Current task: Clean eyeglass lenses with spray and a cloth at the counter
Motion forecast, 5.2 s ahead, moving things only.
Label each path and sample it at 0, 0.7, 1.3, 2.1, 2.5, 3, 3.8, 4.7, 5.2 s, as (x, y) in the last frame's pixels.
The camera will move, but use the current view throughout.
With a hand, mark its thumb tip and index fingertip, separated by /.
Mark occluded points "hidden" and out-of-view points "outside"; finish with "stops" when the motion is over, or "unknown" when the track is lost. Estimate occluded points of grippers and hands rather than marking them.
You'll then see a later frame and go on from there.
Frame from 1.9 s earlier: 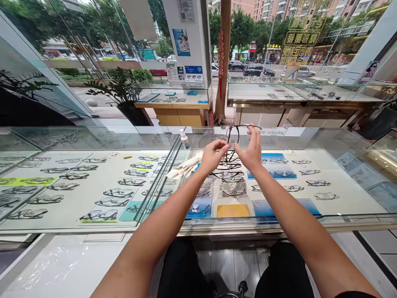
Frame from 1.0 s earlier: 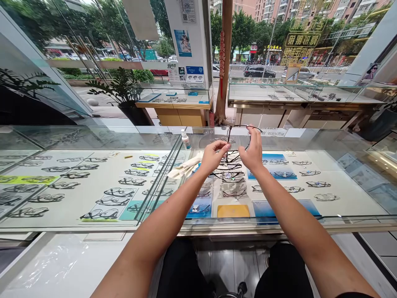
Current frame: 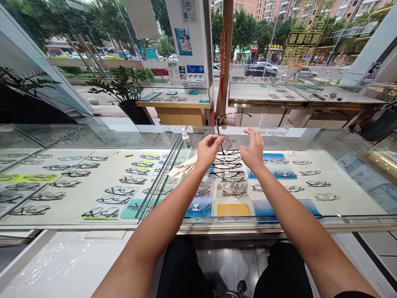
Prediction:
black-rimmed eyeglasses: (221, 137) (229, 138) (234, 137) (237, 137) (237, 137) (228, 142) (226, 143) (236, 137) (237, 139)
small white spray bottle: (186, 138) (186, 138) (186, 138) (185, 138) (203, 138) (215, 147) (215, 147) (221, 149) (182, 133)
left hand: (224, 137)/(222, 139) (230, 144)/(227, 145) (224, 138)/(221, 141) (191, 141)/(186, 137) (202, 126)/(205, 135) (218, 133)/(218, 151) (219, 133)/(215, 153) (227, 141)/(215, 155) (189, 138)/(186, 134)
right hand: (243, 148)/(242, 132) (225, 151)/(224, 142) (227, 149)/(223, 144) (233, 141)/(228, 146) (232, 140)/(226, 146) (225, 147)/(221, 156) (224, 148)/(221, 158) (233, 138)/(229, 145) (234, 137)/(229, 144)

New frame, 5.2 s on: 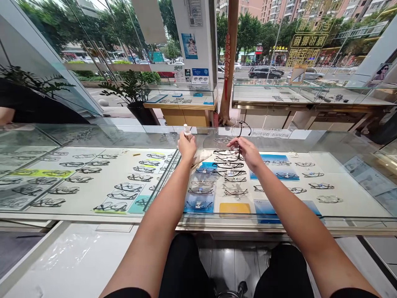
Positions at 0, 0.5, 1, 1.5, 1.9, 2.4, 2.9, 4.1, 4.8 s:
beige cleaning cloth: (201, 157) (201, 157) (201, 157) (198, 162) (206, 158) (221, 151) (231, 162) stops
left hand: (193, 138)/(191, 135) (197, 144)/(192, 136) (206, 134)/(203, 131) (205, 156)/(204, 152) unknown
right hand: (236, 138)/(231, 144) (237, 138)/(232, 144) (239, 136)/(234, 142) (239, 136)/(234, 142) (238, 136)/(234, 142) (245, 133)/(240, 137) (239, 136)/(234, 141) (240, 135)/(236, 140) (240, 136)/(237, 141)

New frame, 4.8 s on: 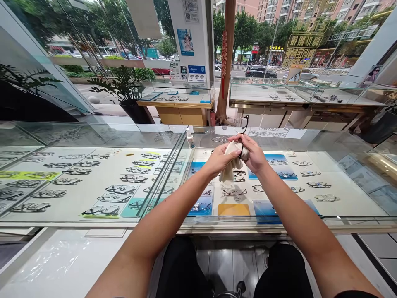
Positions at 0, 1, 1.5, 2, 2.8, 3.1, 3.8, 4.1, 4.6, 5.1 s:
left hand: (243, 150)/(240, 149) (238, 142)/(234, 146) (238, 144)/(237, 150) (240, 146)/(236, 149) (238, 143)/(236, 149) (241, 147)/(238, 151) (244, 150)/(236, 152) (239, 143)/(235, 152) (245, 155)/(239, 151) (239, 144)/(237, 151)
right hand: (240, 135)/(236, 140) (234, 140)/(225, 140) (237, 138)/(230, 141) (235, 140)/(228, 143) (236, 139)/(227, 142) (239, 138)/(233, 142) (237, 140)/(241, 145) (236, 141)/(239, 145) (239, 138)/(241, 142) (236, 140)/(234, 143)

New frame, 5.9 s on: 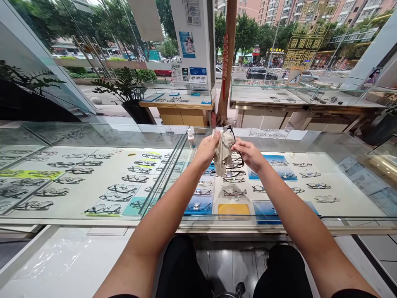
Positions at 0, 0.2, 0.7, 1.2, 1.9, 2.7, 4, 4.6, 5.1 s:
left hand: (221, 130)/(227, 141) (224, 132)/(227, 142) (230, 138)/(230, 140) (234, 144)/(230, 141) (233, 143)/(231, 142) (235, 146)/(232, 143) (233, 139)/(230, 144) (231, 143)/(231, 140) (229, 135)/(229, 144)
right hand: (233, 146)/(232, 150) (232, 147)/(231, 151) (233, 146)/(233, 151) (233, 146)/(233, 151) (232, 148)/(231, 152) (231, 148)/(229, 155) (228, 151)/(227, 159) (232, 148)/(231, 156) (229, 151)/(227, 159)

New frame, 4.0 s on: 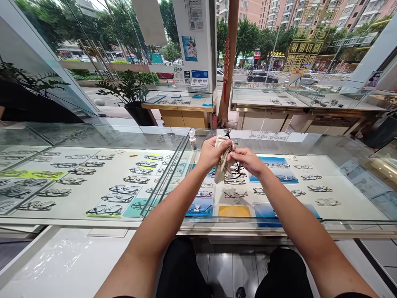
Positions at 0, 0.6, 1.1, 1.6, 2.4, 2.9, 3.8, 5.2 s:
black-rimmed eyeglasses: (232, 149) (234, 148) (232, 151) (233, 149) (241, 143) (244, 141) (231, 146) (240, 82)
beige cleaning cloth: (222, 157) (226, 156) (224, 160) (227, 158) (220, 146) (185, 168) (202, 150) (202, 150)
left hand: (235, 141)/(231, 146) (232, 145)/(232, 143) (230, 137)/(230, 146) (238, 148)/(233, 143) (213, 127)/(216, 132) (204, 151)/(203, 152) (233, 151)/(230, 131) (234, 94)/(211, 69)
right hand: (230, 153)/(228, 161) (233, 150)/(232, 158) (230, 153)/(228, 161) (231, 151)/(230, 159) (238, 143)/(236, 151) (242, 139)/(240, 148) (237, 148)/(238, 158) (257, 98)/(268, 72)

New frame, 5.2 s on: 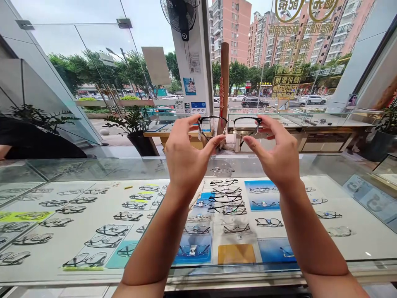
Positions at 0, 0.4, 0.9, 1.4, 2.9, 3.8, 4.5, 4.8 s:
left hand: (225, 135)/(204, 116) (219, 140)/(205, 121) (215, 141)/(205, 125) (218, 141)/(207, 127) (223, 139)/(205, 130) (218, 141)/(203, 126) (215, 141)/(206, 132) (216, 141)/(208, 131)
right hand: (246, 138)/(254, 115) (247, 140)/(253, 118) (247, 140)/(252, 120) (246, 142)/(250, 123) (249, 142)/(251, 123) (247, 143)/(250, 122) (244, 143)/(247, 123) (243, 144)/(247, 124)

